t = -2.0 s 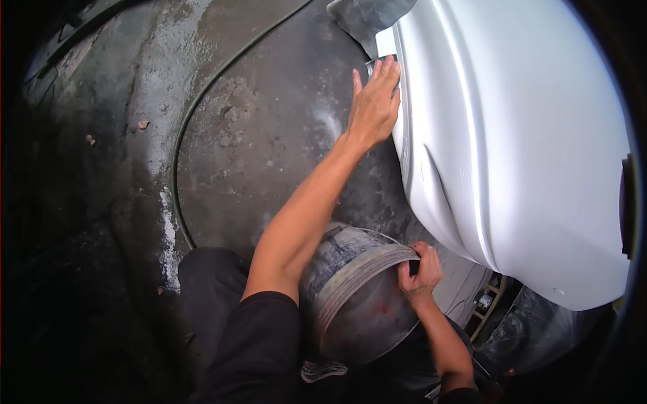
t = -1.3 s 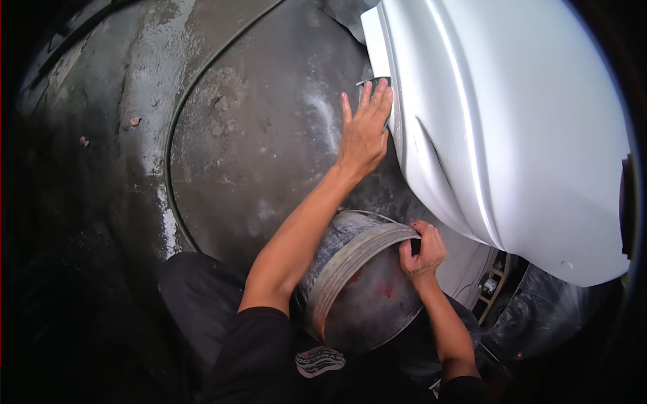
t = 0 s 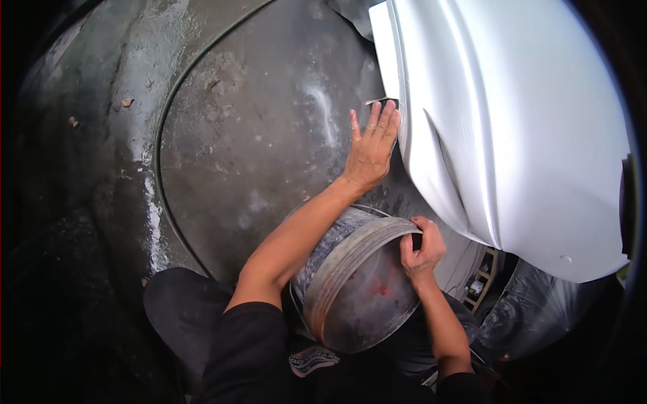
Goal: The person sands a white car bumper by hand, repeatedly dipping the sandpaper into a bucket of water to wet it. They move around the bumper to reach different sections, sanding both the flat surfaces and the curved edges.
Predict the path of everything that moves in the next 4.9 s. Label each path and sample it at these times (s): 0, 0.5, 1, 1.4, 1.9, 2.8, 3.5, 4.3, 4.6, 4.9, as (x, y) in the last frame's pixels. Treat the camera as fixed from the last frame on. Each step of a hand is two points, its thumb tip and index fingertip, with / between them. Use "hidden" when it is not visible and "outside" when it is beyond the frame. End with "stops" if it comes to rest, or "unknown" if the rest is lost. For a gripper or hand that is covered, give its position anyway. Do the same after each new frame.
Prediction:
dark sandpaper with pad: (384, 109) (381, 86) (386, 109) (384, 92) (380, 84) (389, 142) (400, 90) (392, 36) (385, 5) (387, 8)
left hand: (383, 137)/(395, 105) (382, 126)/(394, 89) (381, 137)/(394, 105) (381, 126)/(396, 93) (383, 119)/(393, 83) (392, 134)/(392, 117) (423, 118)/(412, 83) (412, 43)/(400, 25) (404, 7)/outside (406, 20)/(397, 7)

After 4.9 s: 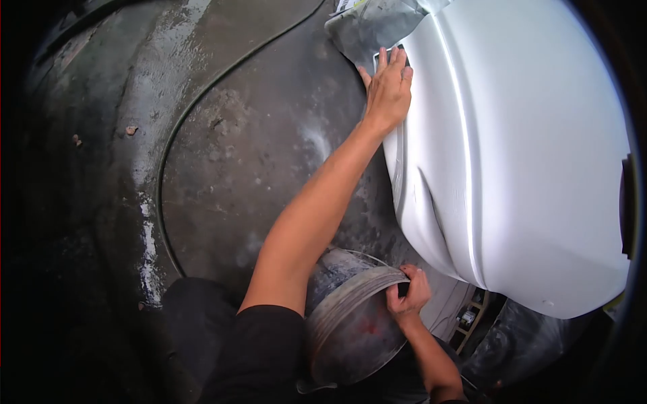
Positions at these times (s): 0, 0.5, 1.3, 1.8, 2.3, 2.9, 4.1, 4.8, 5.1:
dark sandpaper with pad: (391, 60) (390, 58) (395, 95) (396, 109) (391, 97) (390, 97) (402, 114) (403, 137) (401, 80)
left hand: (409, 74)/(401, 57) (402, 65)/(393, 49) (410, 102)/(397, 77) (412, 113)/(399, 88) (411, 108)/(400, 83) (408, 115)/(400, 92) (425, 135)/(415, 104) (421, 167)/(415, 132) (426, 106)/(412, 80)

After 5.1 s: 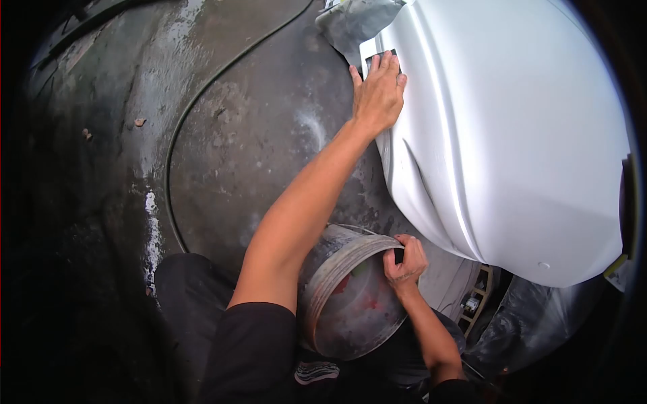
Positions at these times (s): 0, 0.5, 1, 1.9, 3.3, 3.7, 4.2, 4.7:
dark sandpaper with pad: (382, 64) (381, 38) (390, 69) (394, 7) (391, 77) (388, 65) (378, 37) (385, 45)
left hand: (405, 83)/(393, 63) (401, 53)/(390, 38) (408, 68)/(395, 49) outside/(407, 7) (410, 82)/(398, 61) (406, 68)/(396, 52) (398, 43)/(388, 31) (398, 50)/(387, 36)

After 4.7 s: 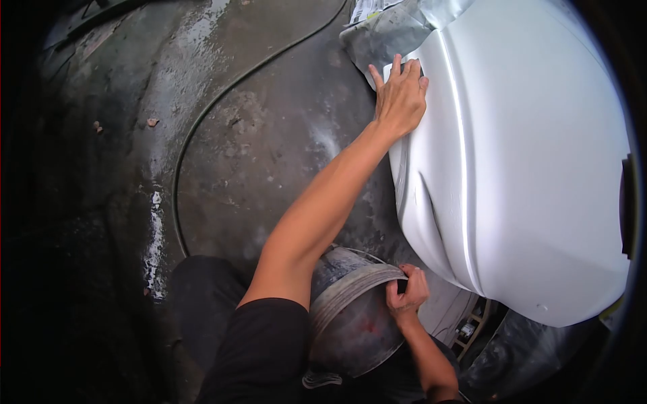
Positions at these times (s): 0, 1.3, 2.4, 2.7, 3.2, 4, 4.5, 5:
dark sandpaper with pad: (410, 72) (403, 67) (415, 140) (416, 163) (433, 134) (450, 103) (446, 71) (431, 60)
left hand: (424, 78)/(413, 62) (415, 70)/(410, 58) (428, 151)/(422, 122) (431, 177)/(425, 144) (463, 158)/(442, 119) (476, 130)/(457, 94) (471, 91)/(453, 65) (457, 77)/(440, 54)

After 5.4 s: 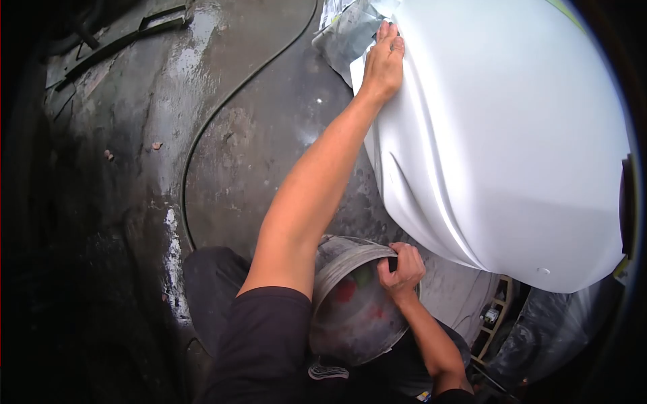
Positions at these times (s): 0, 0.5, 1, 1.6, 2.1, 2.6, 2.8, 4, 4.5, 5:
dark sandpaper with pad: (384, 35) (380, 39) (388, 60) (382, 34) (374, 34) (402, 77) (406, 129) (408, 139) (376, 184) (361, 206)
paint-stained bucket: (360, 301) (361, 301) (354, 298) (356, 294) (360, 303) (360, 307) (362, 306) (354, 310) (349, 318) (341, 330)
left hand: (404, 40)/(390, 27) (399, 44)/(384, 31) (406, 67)/(391, 47) (401, 43)/(390, 26) (404, 43)/(394, 26) (425, 102)/(405, 74) (427, 138)/(406, 105) (427, 151)/(408, 121) (358, 165)/(379, 161) (358, 218)/(366, 213)
right hand: (387, 255)/(393, 244) (387, 255)/(394, 243) (386, 255)/(393, 243) (386, 253)/(393, 241) (387, 253)/(395, 243) (386, 255)/(395, 247) (387, 254)/(395, 245) (386, 253)/(395, 243) (384, 257)/(393, 243) (359, 256)/(399, 202)

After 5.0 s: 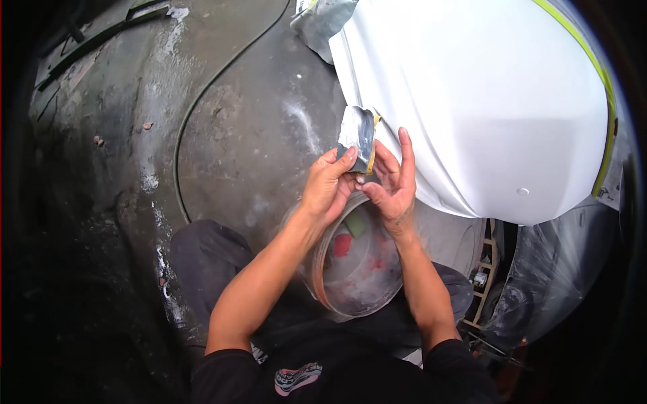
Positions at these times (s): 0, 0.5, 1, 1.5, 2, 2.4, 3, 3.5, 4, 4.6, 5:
dark sandpaper with pad: (357, 139) (381, 79) (369, 56) (374, 80) (378, 95) (393, 108) (381, 70) (361, 31) (357, 15) (369, 48) (366, 41)
paint-stained bucket: (356, 255) (344, 257) (340, 252) (339, 252) (339, 252) (341, 252) (340, 253) (338, 250) stops
left hand: (356, 149)/(361, 146) (385, 200)/(378, 176) (368, 202)/(374, 198) (369, 203)/(374, 199) (370, 203)/(376, 198) (373, 205)/(376, 196) (370, 204)/(378, 196) stops
right hand: (363, 175)/(388, 133) (394, 102)/(380, 78) (375, 83)/(368, 67) (374, 96)/(366, 79) (374, 108)/(366, 91) (392, 125)/(383, 105) (389, 101)/(380, 84) (364, 47)/(363, 39) (357, 34)/(357, 27) (364, 56)/(364, 48) (362, 50)/(362, 42)

